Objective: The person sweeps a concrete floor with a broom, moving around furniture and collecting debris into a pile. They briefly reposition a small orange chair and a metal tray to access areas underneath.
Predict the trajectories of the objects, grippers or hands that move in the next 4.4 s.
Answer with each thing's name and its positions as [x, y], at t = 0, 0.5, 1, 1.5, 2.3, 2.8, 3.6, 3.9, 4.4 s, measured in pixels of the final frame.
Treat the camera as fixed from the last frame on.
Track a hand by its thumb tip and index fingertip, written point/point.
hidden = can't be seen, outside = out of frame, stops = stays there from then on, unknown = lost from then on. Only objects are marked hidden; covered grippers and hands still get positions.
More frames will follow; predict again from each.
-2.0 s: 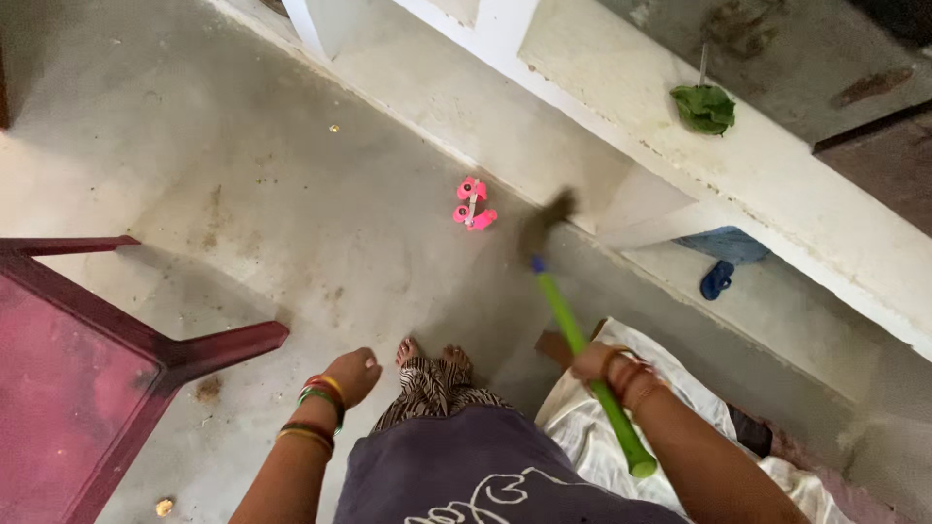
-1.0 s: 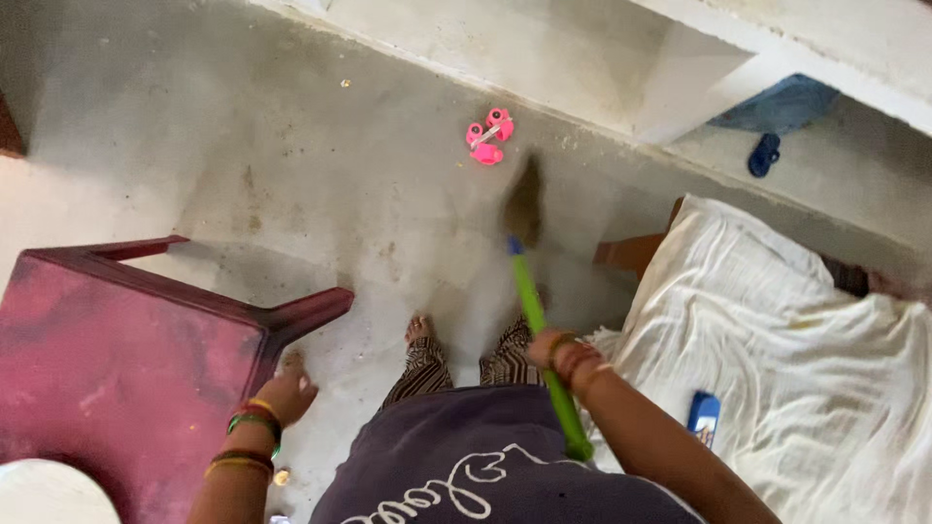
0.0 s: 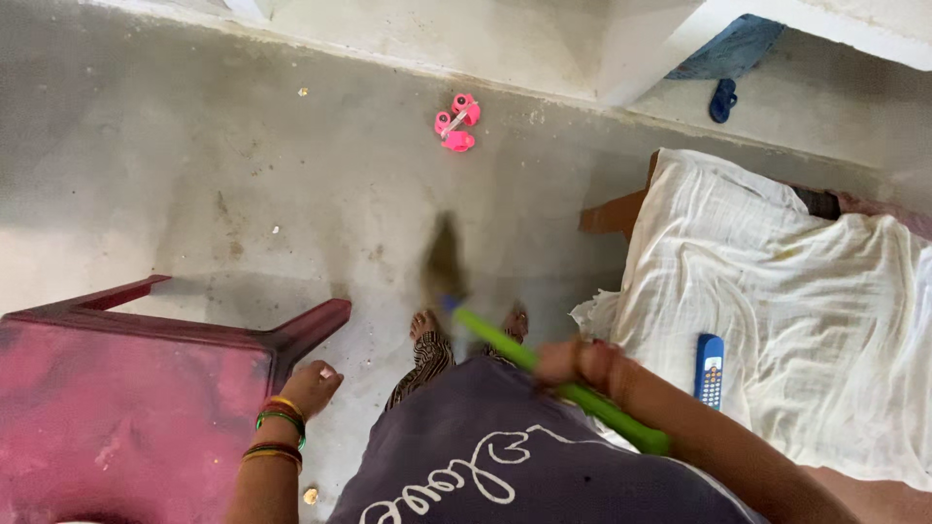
grass broom with green handle: [502, 342] [431, 226] [598, 106] [423, 31] outside outside outside [363, 29] [421, 40]
left hand: [340, 377]/[330, 379] [307, 380]/[301, 381] [308, 287]/[311, 292] [361, 130]/[356, 139] [316, 144]/[313, 155] [307, 169]/[304, 177] [270, 164]/[274, 177] [293, 158]/[291, 167] [342, 64]/[350, 84]
right hand: [541, 388]/[554, 391] [480, 295]/[495, 294] [585, 146]/[593, 153] [449, 88]/[457, 91] [516, 43]/[522, 48] [419, 39]/[431, 40] [495, 85]/[504, 88] [473, 113]/[473, 104] [577, 135]/[570, 122]

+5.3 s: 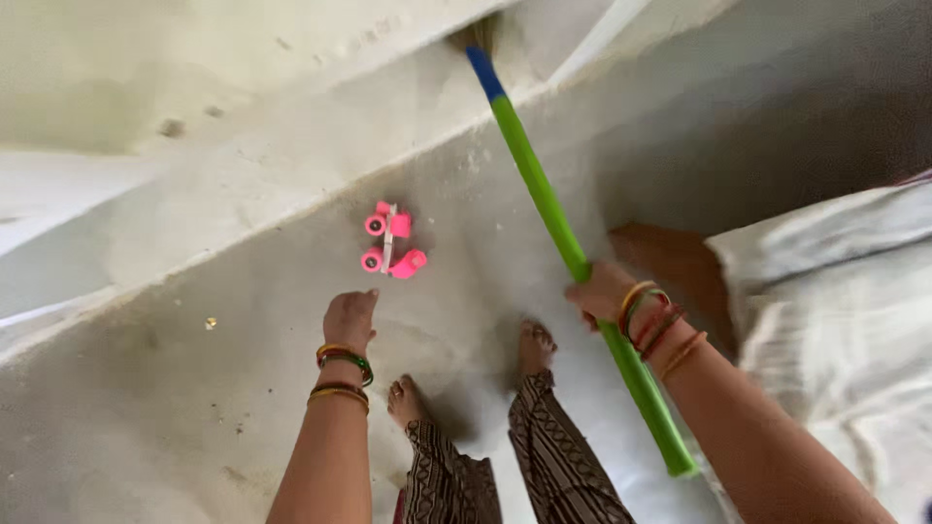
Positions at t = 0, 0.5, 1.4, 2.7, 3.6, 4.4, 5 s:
grass broom with green handle: [527, 163] [481, 162] [500, 141] [688, 403] outside outside outside
pink roller skate: [390, 242] [388, 238] [290, 115] [246, 117] stops
left hand: [376, 287]/[369, 313] [400, 257]/[372, 251] [296, 139]/[296, 142] outside outside outside outside
right hand: [563, 296]/[579, 304] [498, 256]/[507, 253] [532, 258]/[542, 256] outside outside outside outside

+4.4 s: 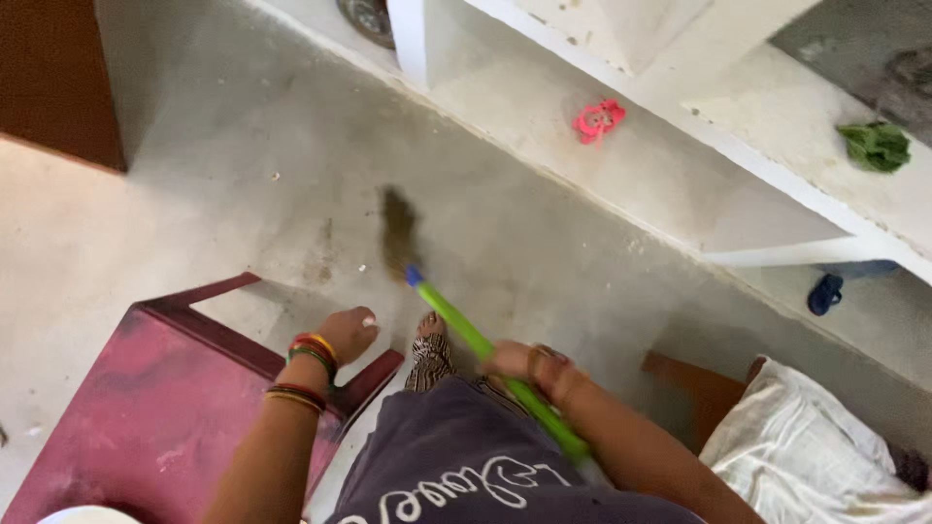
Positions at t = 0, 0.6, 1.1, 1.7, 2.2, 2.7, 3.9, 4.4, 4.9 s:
grass broom with green handle: [459, 323] [505, 244] [399, 150] [371, 132] [412, 57] outside outside outside outside
left hand: [374, 331]/[369, 321] [300, 330]/[294, 323] [343, 261]/[328, 252] [342, 271]/[331, 271] [300, 228]/[289, 231] [201, 155]/[199, 158] [154, 16]/[162, 26] [215, 96]/[224, 103] [185, 61]/[190, 70]
right hand: [480, 370]/[487, 378] [511, 288]/[515, 299] [472, 207]/[472, 196] [417, 168]/[427, 165] [445, 104]/[463, 114] [344, 34]/[366, 45] outside outside outside

